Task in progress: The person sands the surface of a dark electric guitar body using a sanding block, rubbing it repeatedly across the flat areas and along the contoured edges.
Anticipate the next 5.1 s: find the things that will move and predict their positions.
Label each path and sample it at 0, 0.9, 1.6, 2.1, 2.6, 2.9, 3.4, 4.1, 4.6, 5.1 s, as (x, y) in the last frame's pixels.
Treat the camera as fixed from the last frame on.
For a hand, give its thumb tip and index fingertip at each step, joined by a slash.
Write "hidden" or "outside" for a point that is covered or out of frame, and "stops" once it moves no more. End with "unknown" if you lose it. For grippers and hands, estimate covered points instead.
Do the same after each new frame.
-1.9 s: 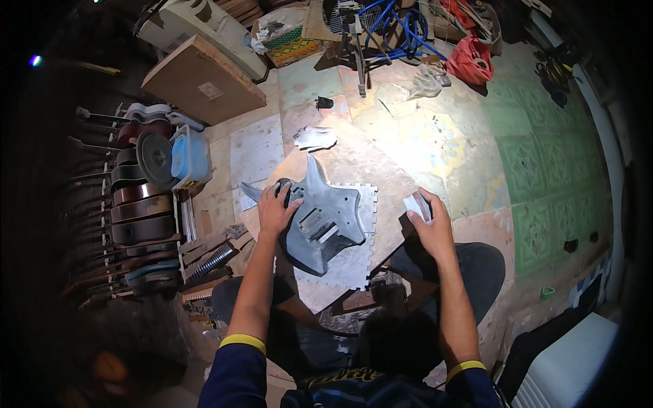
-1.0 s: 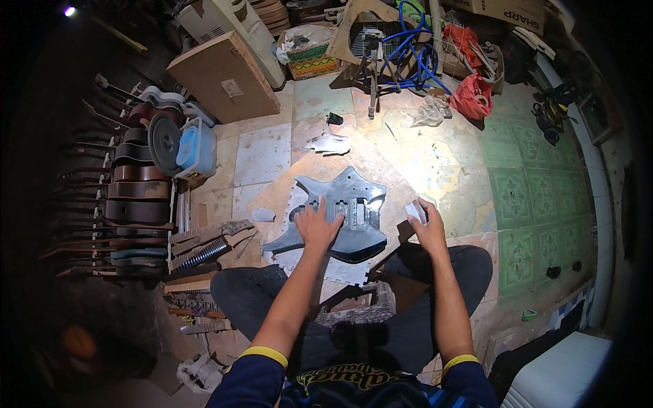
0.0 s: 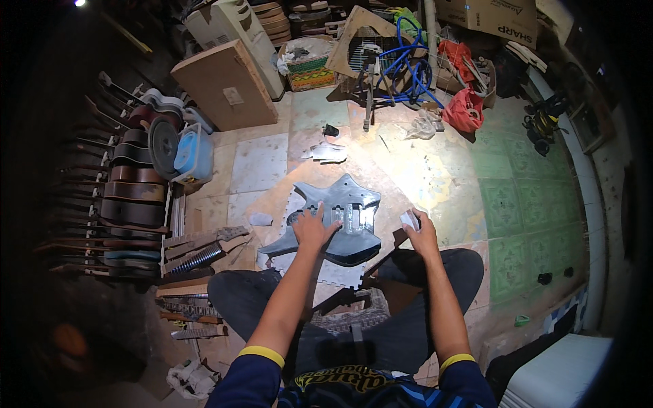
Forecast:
dark grey electric guitar body: (334, 217) (337, 218) (334, 215) (333, 215) (331, 217) (332, 216) (333, 217) (333, 225) (331, 231) (330, 231)
sanding block wrapped in white sandpaper: (410, 219) (416, 221) (403, 233) (406, 232) (403, 234) (403, 233) (402, 236) (403, 234) (398, 225) (373, 210)
left hand: (342, 224)/(320, 204) (325, 248)/(302, 226) (330, 267)/(312, 265) (339, 267)/(318, 269) (337, 270)/(316, 271) (338, 267)/(318, 267) (340, 269)/(319, 270) (318, 185)/(302, 175) (322, 237)/(295, 223) (351, 223)/(348, 206)
right hand: (404, 225)/(413, 209) (409, 226)/(419, 209) (398, 237)/(407, 220) (400, 237)/(409, 220) (398, 238)/(407, 222) (396, 238)/(405, 223) (395, 240)/(405, 224) (400, 239)/(409, 223) (391, 230)/(401, 214) (367, 220)/(372, 206)

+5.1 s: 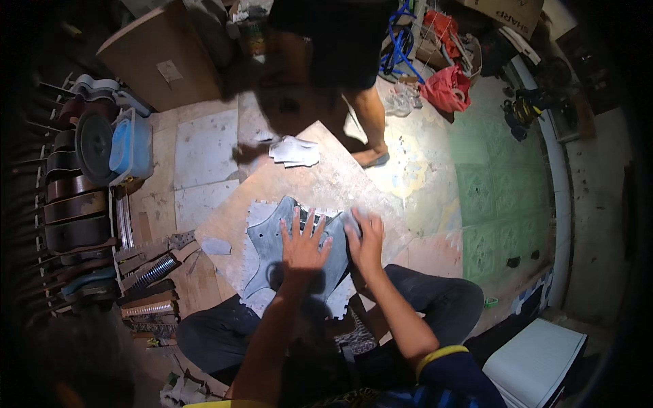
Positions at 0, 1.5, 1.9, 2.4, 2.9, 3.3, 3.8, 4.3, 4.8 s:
sanding block wrapped in white sandpaper: (352, 223) (353, 253) (351, 265) (348, 211) (353, 254) (355, 246) (345, 218) (354, 244) (347, 215)
right hand: (345, 236)/(351, 219) (349, 251)/(354, 233) (346, 264)/(345, 245) (346, 227)/(351, 207) (350, 249)/(357, 231) (352, 242)/(358, 225) (344, 227)/(351, 210) (350, 248)/(356, 229) (346, 232)/(352, 214)

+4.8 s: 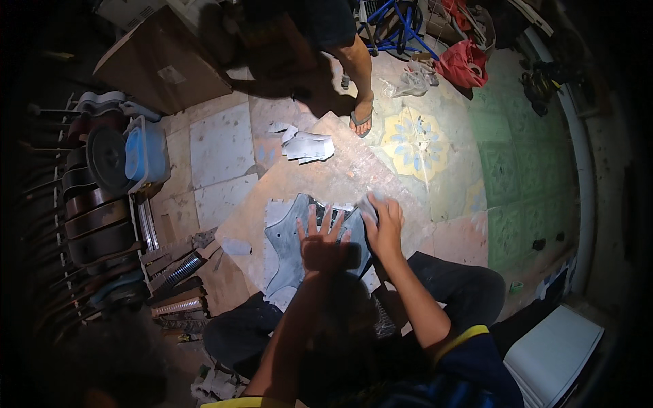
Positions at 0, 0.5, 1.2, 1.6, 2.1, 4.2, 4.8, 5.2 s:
dark grey electric guitar body: (317, 248) (319, 248) (317, 247) (321, 244) (317, 246) (324, 248) (313, 233) (318, 237)
sanding block wrapped in white sandpaper: (368, 208) (374, 250) (372, 239) (372, 211) (370, 224) (450, 221) (425, 230) (392, 262)
left hand: (346, 234)/(341, 215) (345, 234)/(338, 215) (346, 233)/(339, 215) (349, 233)/(342, 215) (349, 233)/(342, 215) (374, 270)/(376, 240) (280, 257)/(265, 247) (292, 265)/(271, 252)
right hand: (368, 226)/(374, 207) (369, 249)/(374, 230) (368, 238)/(373, 219) (368, 226)/(372, 207) (368, 230)/(373, 211) (441, 227)/(458, 202) (417, 238)/(426, 217) (386, 268)/(393, 251)

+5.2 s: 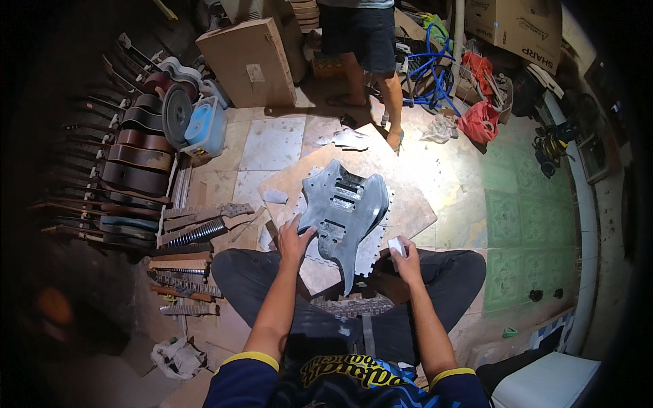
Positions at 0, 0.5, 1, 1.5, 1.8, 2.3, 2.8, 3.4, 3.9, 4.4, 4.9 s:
sanding block wrapped in white sandpaper: (397, 247) (398, 244) (379, 256) (358, 267) (359, 264) (356, 265) (356, 271) (363, 268) (365, 275) (383, 257) (386, 235)
left hand: (313, 229)/(299, 215) (313, 238)/(302, 229) (341, 245)/(336, 233) (346, 262)/(340, 253) (346, 260)/(343, 250) (345, 262)/(344, 250) (353, 263)/(349, 253) (354, 264)/(351, 252) (356, 269)/(356, 257) (357, 242)/(353, 214) (363, 206)/(352, 185)
right hand: (391, 250)/(399, 238) (392, 246)/(404, 235) (387, 249)/(375, 240) (363, 254)/(348, 249) (377, 248)/(355, 244) (366, 253)/(354, 246) (368, 256)/(352, 251) (365, 261)/(355, 253) (375, 263)/(357, 262) (381, 261)/(382, 242) (381, 242)/(381, 226)

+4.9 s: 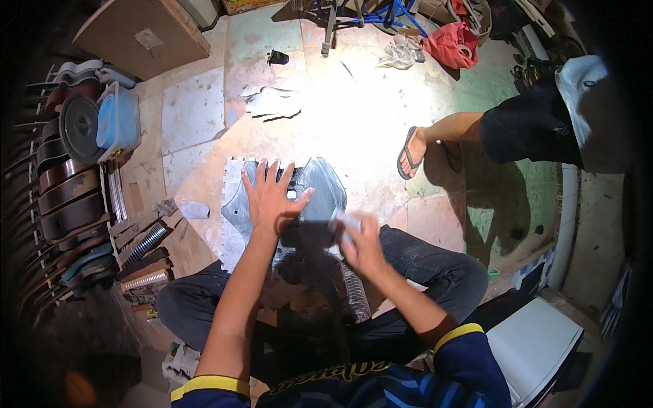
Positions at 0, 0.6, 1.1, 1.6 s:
sanding block wrapped in white sandpaper: (346, 227) (350, 197) (336, 265) (369, 249)
left hand: (309, 192)/(290, 164) (314, 190)/(293, 163) (317, 189)/(295, 161) (313, 254)/(297, 204)
right hand: (340, 236)/(338, 219) (344, 216)/(348, 194) (336, 268)/(338, 249) (361, 254)/(375, 233)

